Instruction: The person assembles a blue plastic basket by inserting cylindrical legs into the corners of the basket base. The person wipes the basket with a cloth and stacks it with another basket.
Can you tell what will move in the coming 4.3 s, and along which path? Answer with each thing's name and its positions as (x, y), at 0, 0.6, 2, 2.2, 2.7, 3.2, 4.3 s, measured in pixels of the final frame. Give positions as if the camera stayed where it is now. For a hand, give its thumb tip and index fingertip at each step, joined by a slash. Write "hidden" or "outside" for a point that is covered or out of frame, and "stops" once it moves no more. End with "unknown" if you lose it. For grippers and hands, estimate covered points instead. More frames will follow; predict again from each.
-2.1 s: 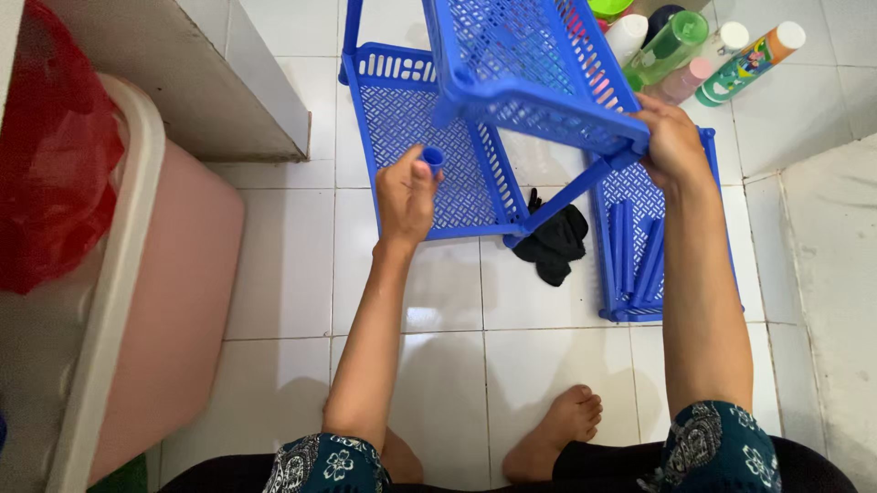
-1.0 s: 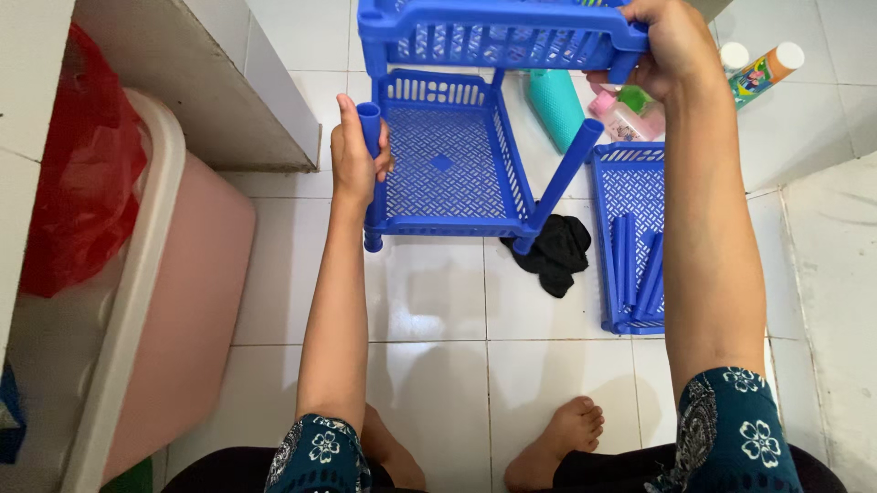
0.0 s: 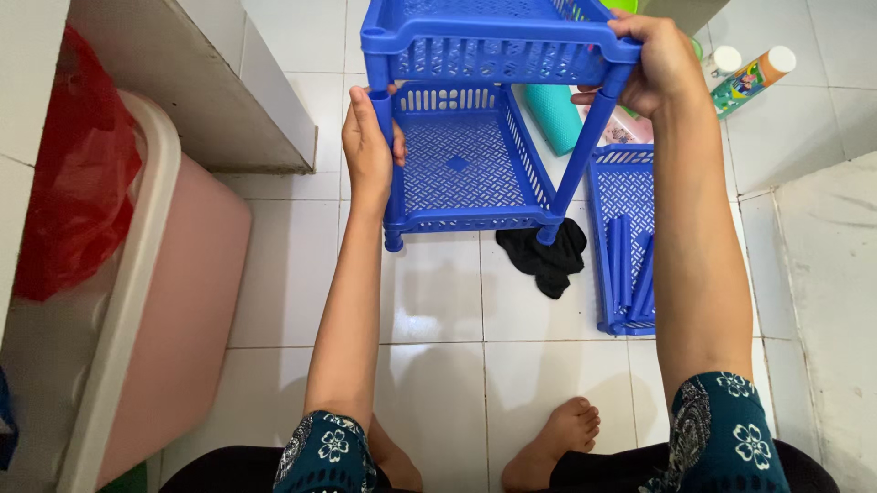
blue plastic basket tray: (493, 27) (494, 27) (477, 90) (467, 84) (458, 56) (455, 52) (464, 87)
blue plastic basket base with legs: (458, 163) (457, 163) (450, 221) (448, 220) (440, 208) (441, 205) (447, 214)
left hand: (352, 88)/(398, 91) (351, 79)/(395, 88) (334, 170)/(380, 184) (319, 159)/(376, 172) (311, 125)/(359, 144) (304, 115)/(357, 139) (341, 148)/(365, 163)
right hand: (617, 25)/(593, 29) (618, 23)/(594, 36) (617, 92)/(584, 82) (609, 77)/(582, 69) (598, 57)/(565, 55) (592, 64)/(559, 75) (586, 161)/(564, 172)

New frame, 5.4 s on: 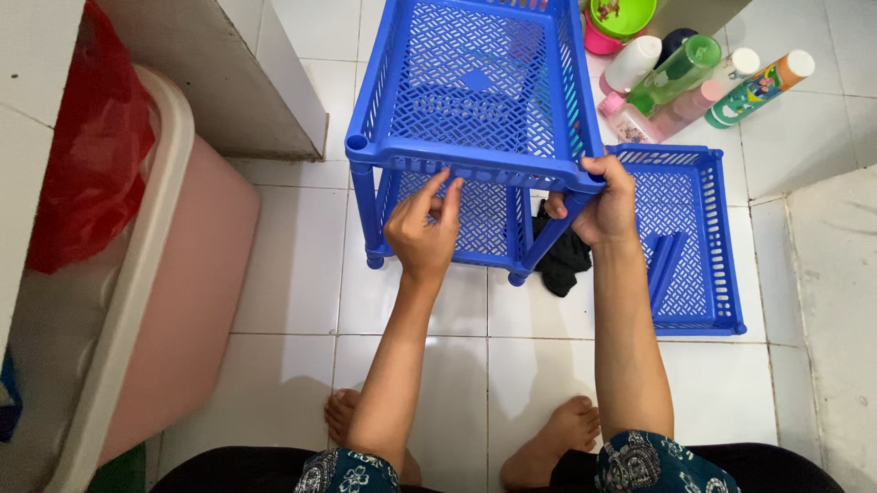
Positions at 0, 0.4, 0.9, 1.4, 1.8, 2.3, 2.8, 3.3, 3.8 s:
blue plastic basket tray: (474, 82) (474, 82) (475, 85) (472, 87) (463, 91) (425, 133) (426, 172) (456, 147) (442, 93)
blue plastic basket base with legs: (459, 212) (461, 212) (462, 213) (462, 215) (458, 222) (405, 186) (409, 210) (438, 188) (422, 187)
left hand: (456, 182)/(445, 172) (437, 183)/(434, 179) (435, 193)/(435, 186) (451, 196)/(429, 185) (436, 206)/(406, 198) (418, 232)/(366, 218) (348, 279)/(340, 248) (335, 196)/(342, 180) (318, 87)/(246, 61)
right hand: (591, 159)/(566, 169) (591, 158)/(567, 165) (594, 162)/(572, 172) (585, 166)/(558, 167) (568, 180)/(552, 146) (453, 262)/(478, 217) (594, 164)/(599, 122) (584, 201)/(595, 185) (502, 211)/(553, 189)

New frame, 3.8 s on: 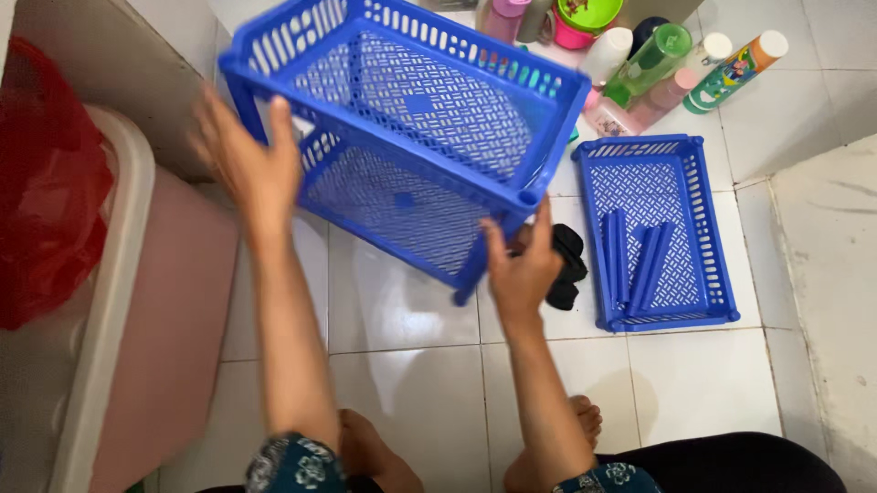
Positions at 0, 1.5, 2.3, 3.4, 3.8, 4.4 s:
blue plastic basket base with legs: (403, 201) (424, 175) (425, 174) (426, 171) stops
left hand: (288, 111)/(212, 90) (292, 170)/(324, 159) (349, 208)/(344, 185) (334, 150)/(283, 126) (360, 146)/(318, 119) (337, 143)/(297, 114)
right hand: (484, 220)/(533, 194) (593, 203)/(575, 217) (551, 181)/(544, 186) (558, 104)/(587, 75) (530, 124)/(546, 102) (529, 127)/(554, 97)

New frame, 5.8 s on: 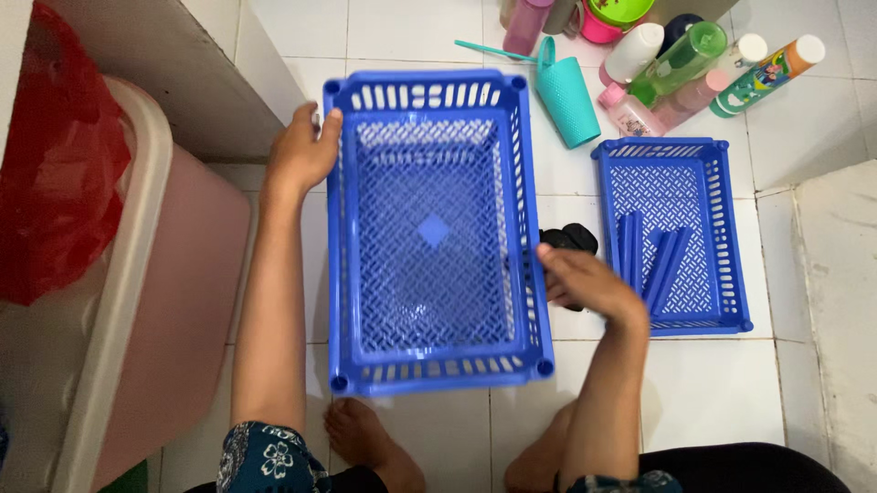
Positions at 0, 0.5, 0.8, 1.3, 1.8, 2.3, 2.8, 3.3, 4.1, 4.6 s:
blue plastic basket tray: (433, 230) (437, 265) (440, 261) (441, 256) (440, 256) (444, 259) (440, 257) stops
blue plastic basket base with legs: (430, 246) (430, 270) (433, 264) (434, 262) (433, 263) (437, 267) (433, 264) (427, 269) stops
black and yellow cloth: (570, 244) (570, 244) (570, 244) (570, 244) (570, 244) (570, 244) (570, 244) (570, 244) (626, 238) (544, 216)
left hand: (337, 115)/(312, 106) outside (345, 56)/(348, 69) (337, 120)/(342, 121) (336, 116)/(343, 125) (354, 142)/(366, 94) (350, 133)/(378, 85) (297, 125)/(274, 87) (585, 263)/(578, 207) (520, 198)/(525, 188)
right hand: (545, 249)/(540, 264) outside (505, 48)/(509, 39) (528, 111)/(510, 121) (527, 111)/(510, 121) (510, 128)/(533, 104) (502, 130)/(529, 105) (570, 215)/(585, 207) (694, 208)/(694, 201) (593, 105)/(567, 114)

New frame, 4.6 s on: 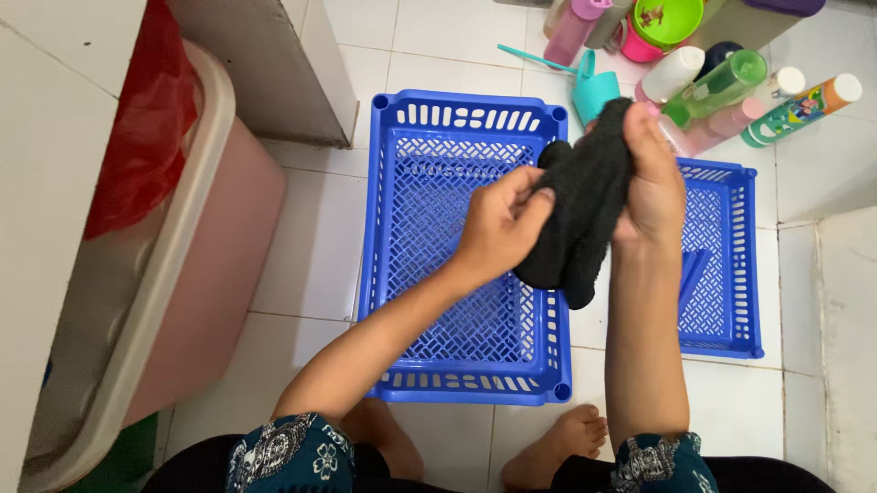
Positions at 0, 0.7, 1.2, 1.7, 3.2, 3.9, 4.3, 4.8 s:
blue plastic basket tray: (463, 246) (472, 250) (469, 249) (469, 251) (464, 208) (459, 177) (465, 145) (499, 142)
blue plastic basket base with legs: (449, 255) (457, 268) (454, 266) (454, 268) (452, 232) (452, 207) (460, 176) (494, 173)
black and yellow cloth: (582, 205) (488, 172) (495, 174) (492, 172) (762, 238) (571, 318) stops
left hand: (556, 190)/(562, 182) (396, 189)/(373, 140) (394, 186)/(376, 135) (397, 187)/(380, 132) (396, 131)/(381, 97) (385, 129)/(379, 127) (392, 96)/(378, 87) (430, 90)/(413, 53)
right hand: (640, 105)/(612, 113) (418, 157)/(396, 131) (427, 159)/(417, 135) (419, 153)/(397, 124) (808, 168)/(781, 159) (557, 301)/(565, 286) (674, 258)/(676, 264) (628, 285)/(638, 286)

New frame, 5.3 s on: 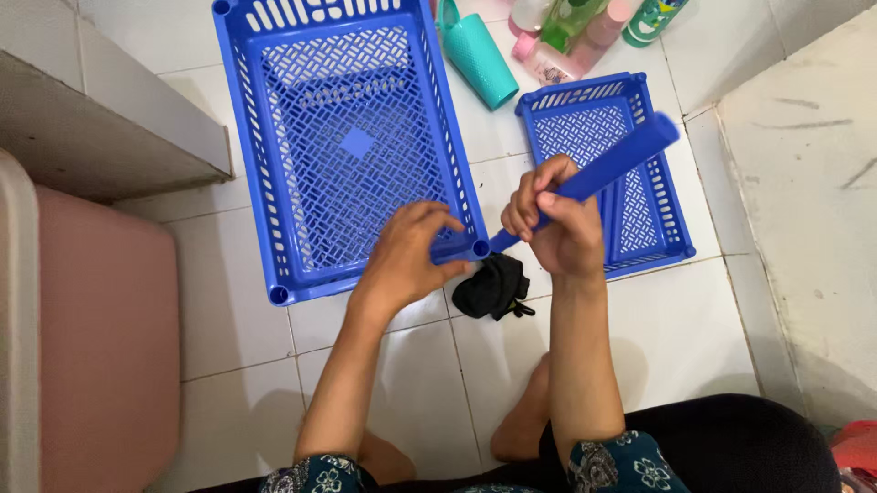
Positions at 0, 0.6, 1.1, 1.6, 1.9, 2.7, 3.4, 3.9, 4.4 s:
black and yellow cloth: (492, 288) (492, 288) (492, 288) (493, 279) (474, 287) (488, 289) (489, 282) stops
blue cylindrical leg: (586, 182) (590, 209) (605, 214) (614, 199) (565, 221) (516, 216) stops
left hand: (468, 264)/(456, 228) (479, 272)/(475, 243) (512, 277)/(501, 275) (528, 286)/(526, 288) (510, 266)/(512, 254) (454, 289)/(451, 265) (470, 271)/(470, 254) stops
right hand: (547, 197)/(543, 189) (595, 168)/(579, 199) (620, 173)/(606, 204) (589, 179)/(587, 192) (549, 227)/(565, 218) (483, 283)/(494, 277) (497, 261)/(496, 252) (485, 242)/(490, 234) (493, 246)/(498, 242)

